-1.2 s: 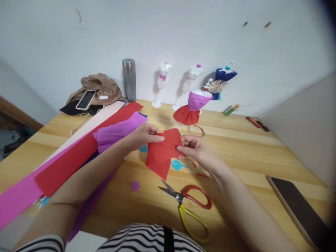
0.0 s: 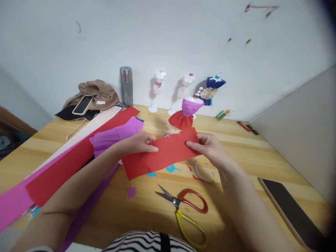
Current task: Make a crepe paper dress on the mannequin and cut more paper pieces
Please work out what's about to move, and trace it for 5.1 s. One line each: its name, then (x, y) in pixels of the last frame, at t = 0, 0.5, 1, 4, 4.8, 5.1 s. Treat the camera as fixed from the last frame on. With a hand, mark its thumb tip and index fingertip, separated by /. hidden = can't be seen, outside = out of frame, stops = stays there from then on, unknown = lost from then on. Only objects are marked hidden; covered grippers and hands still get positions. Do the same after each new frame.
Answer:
small red crepe paper piece: (163, 153) (173, 147) (178, 138) (184, 127) (174, 131) (179, 138)
left hand: (159, 152)/(148, 148) (147, 153)/(140, 149) (150, 136)/(146, 135) (155, 112)/(155, 112) unknown
right hand: (184, 142)/(183, 144) (194, 141)/(193, 143) (203, 138)/(202, 138) (214, 126)/(215, 125) (200, 129)/(201, 128) (190, 135)/(189, 135)

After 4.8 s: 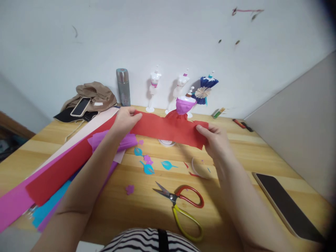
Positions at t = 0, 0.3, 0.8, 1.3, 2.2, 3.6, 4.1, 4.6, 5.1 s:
small red crepe paper piece: (169, 130) (173, 136) (178, 140) (181, 137) (178, 138) (176, 132) (178, 143) (179, 135) (179, 143)
right hand: (193, 126)/(194, 126) (183, 132)/(183, 133) (177, 142)/(175, 137) (191, 131)/(192, 127) (189, 130)/(191, 130) (191, 128)/(190, 128) (183, 138)/(184, 139) (185, 132)/(188, 134) (189, 135)/(189, 133)

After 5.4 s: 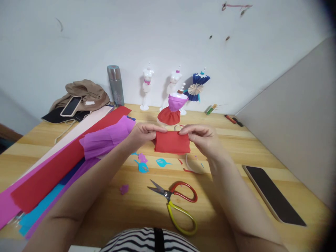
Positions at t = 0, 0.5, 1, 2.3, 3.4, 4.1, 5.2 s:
small red crepe paper piece: (172, 142) (168, 148) (167, 140) (160, 136) (157, 135) (163, 138) (152, 133)
left hand: (160, 136)/(165, 132) (168, 132)/(168, 143) (168, 135)/(167, 138) (162, 128)/(163, 133) (164, 129)/(163, 130) (158, 122)/(160, 134) (161, 128)/(157, 128)
right hand: (183, 134)/(181, 134) (177, 139)/(175, 141) (172, 138)/(168, 134) (164, 138)/(169, 148) (173, 135)/(174, 138) (170, 140)/(165, 140) unknown

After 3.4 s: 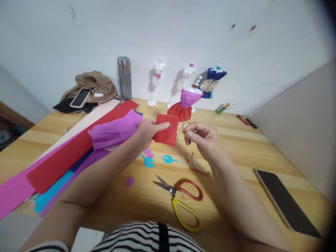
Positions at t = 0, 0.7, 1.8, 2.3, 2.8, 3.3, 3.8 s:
small red crepe paper piece: (166, 130) (173, 133) (161, 128) (160, 128) (159, 131) (159, 137) (159, 139)
scissors with red and yellow handles: (179, 197) (179, 197) (179, 197) (181, 195) (199, 155) (186, 150) (188, 150)
left hand: (176, 124)/(173, 125) (168, 117)/(169, 129) (171, 122)/(166, 123) (169, 122)/(166, 122) (167, 129)/(165, 126) (166, 137)/(168, 135) (165, 138)/(167, 138)
right hand: (184, 131)/(184, 134) (180, 135)/(176, 135) unknown

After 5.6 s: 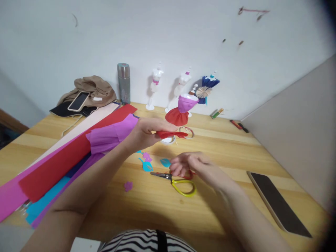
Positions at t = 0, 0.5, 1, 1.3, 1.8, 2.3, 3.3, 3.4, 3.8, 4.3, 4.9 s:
small red crepe paper piece: (171, 134) (184, 155) (186, 155) (185, 154) (185, 143) (184, 145) (170, 134) (167, 129) (163, 124) (172, 139) (174, 141)
scissors with red and yellow handles: (176, 181) (176, 181) (176, 181) (176, 181) (176, 181) (176, 181) (175, 179) (174, 180) (201, 162) (213, 154) (211, 156)
left hand: (173, 136)/(177, 136) (183, 151)/(185, 158) (187, 155)/(188, 162) (185, 155)/(195, 163) (173, 131)/(177, 133) (184, 144)/(177, 151) (172, 129)/(170, 133) (168, 125)/(167, 128) (164, 118)/(163, 123) (176, 134)/(174, 136) (179, 138)/(172, 142)

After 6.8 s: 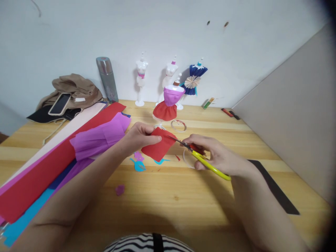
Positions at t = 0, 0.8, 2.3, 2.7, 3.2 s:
small red crepe paper piece: (160, 144) (160, 143) (160, 145) (162, 150) (163, 151)
left hand: (163, 141)/(163, 143) (164, 141)/(164, 141) (163, 142)/(163, 143) (166, 146)/(164, 148) (168, 147)/(165, 150)
right hand: (189, 165)/(182, 149) (188, 163)/(184, 149) (187, 159)/(186, 151) (185, 163)/(184, 153) (182, 163)/(182, 154)

